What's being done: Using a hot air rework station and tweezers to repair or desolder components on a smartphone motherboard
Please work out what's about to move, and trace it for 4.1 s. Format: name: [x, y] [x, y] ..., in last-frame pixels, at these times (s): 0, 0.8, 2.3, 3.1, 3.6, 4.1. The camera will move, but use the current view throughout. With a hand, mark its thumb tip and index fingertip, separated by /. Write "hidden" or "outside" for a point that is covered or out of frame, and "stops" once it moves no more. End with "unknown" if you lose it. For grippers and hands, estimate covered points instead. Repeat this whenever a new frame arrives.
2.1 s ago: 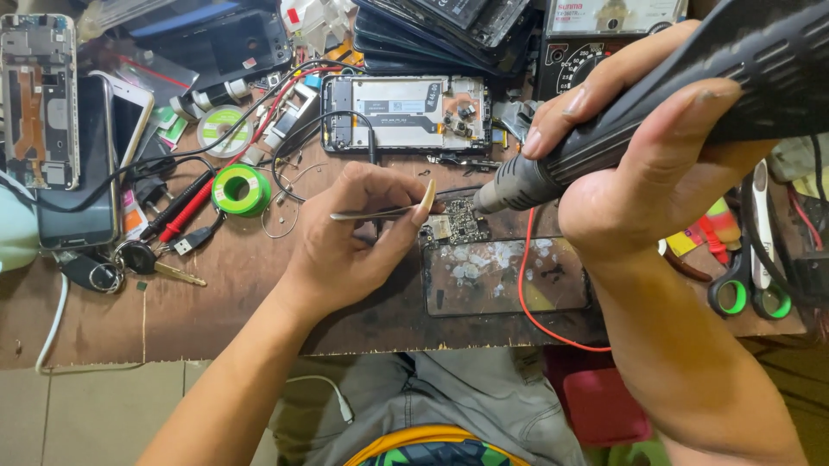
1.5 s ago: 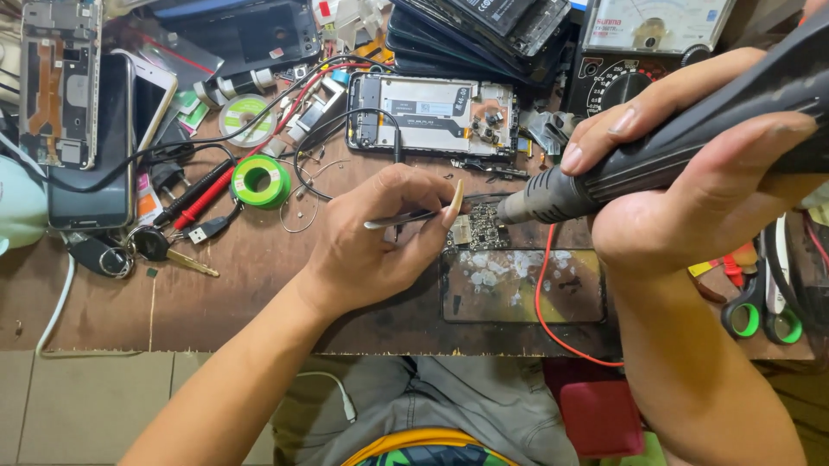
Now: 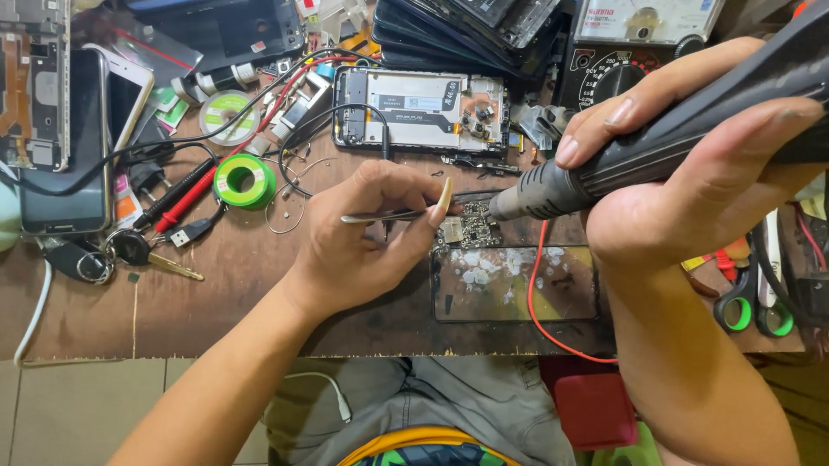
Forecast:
black hot air gun: [674, 140] [697, 136] [738, 118] [750, 109] stops
metal tweezers: [399, 215] [416, 219] stops
left hand: [440, 210]/[431, 191] [448, 213]/[445, 199] stops
right hand: [770, 104]/[744, 50] [770, 112]/[785, 40] [768, 110]/outside [782, 128]/outside [785, 124]/outside [786, 127]/outside

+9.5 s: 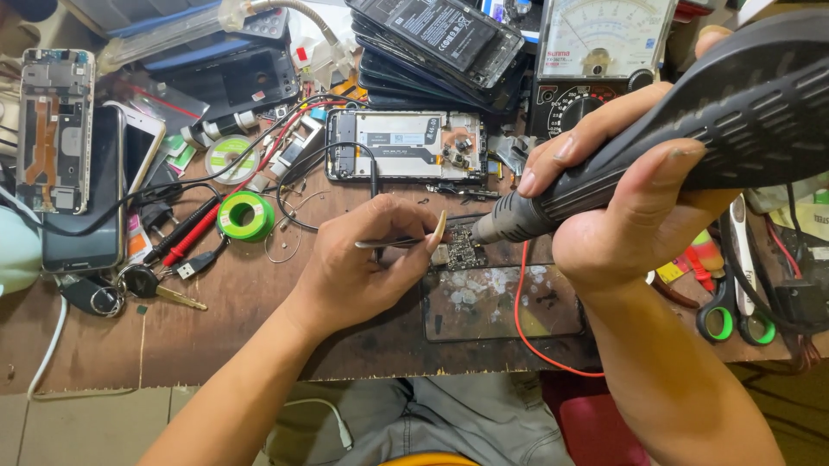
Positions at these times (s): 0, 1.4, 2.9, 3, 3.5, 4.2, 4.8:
black hot air gun: [658, 132] [647, 139] [613, 169] [614, 170] [610, 169] stops
metal tweezers: [403, 242] [375, 231] [394, 240] [393, 238] [389, 242] [396, 245] [400, 247]
left hand: [434, 240]/[429, 230] [397, 224]/[386, 209] [425, 242]/[390, 240] [425, 242]/[391, 239] [421, 240]/[393, 241] [426, 243]/[400, 242] [429, 243]/[403, 247]
right hand: [684, 147]/[708, 38] [691, 145]/[717, 41] [666, 136]/[647, 121] [666, 137]/[648, 120] [668, 141]/[635, 122] stops

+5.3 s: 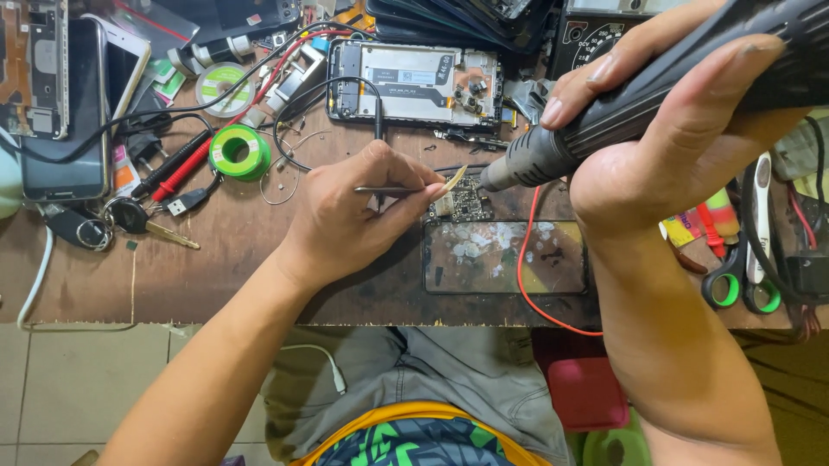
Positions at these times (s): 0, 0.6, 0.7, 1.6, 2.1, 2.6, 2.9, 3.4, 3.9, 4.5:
right hand: [759, 45]/[695, 35] [747, 52]/[687, 42] [742, 53]/[684, 42] [744, 51]/[696, 42] [747, 54]/[695, 42] [746, 50]/[696, 45] [747, 49]/[697, 44] [745, 49]/[695, 42] [742, 50]/[690, 48] [741, 48]/[699, 51]

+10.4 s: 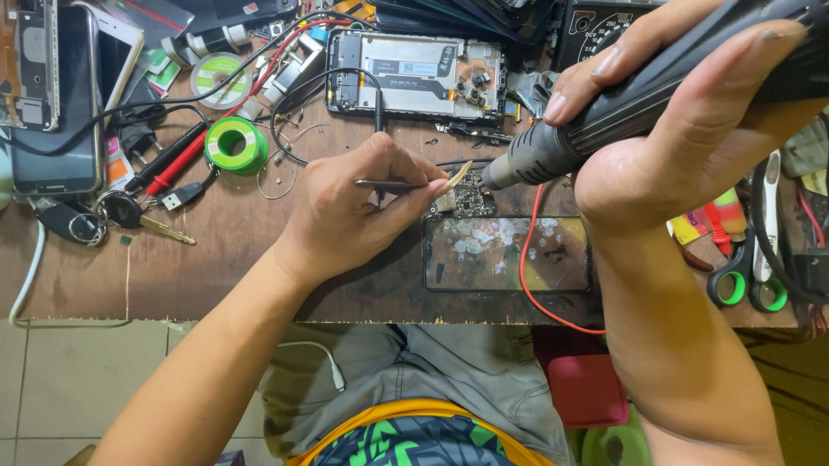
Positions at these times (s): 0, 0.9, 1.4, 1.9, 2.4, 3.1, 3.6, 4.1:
black hot air gun: [658, 88] [657, 88] [657, 88] [658, 88] [660, 92] [640, 54] [636, 57] [641, 75]
metal tweezers: [407, 185] [407, 185] [407, 185] [406, 185] [367, 168] [371, 144] [376, 157] [382, 163]
left hand: [443, 187]/[412, 187] [443, 188]/[412, 185] [443, 186]/[412, 185] [442, 188]/[411, 185] [399, 164]/[370, 157] [405, 138]/[385, 130] [415, 152]/[401, 141] [427, 162]/[415, 150]
right hand: [754, 35]/[709, 34] [758, 36]/[711, 33] [758, 34]/[715, 35] [761, 35]/[719, 35] [768, 27]/[681, 42] outside outside/[648, 35] [751, 23]/[638, 74]

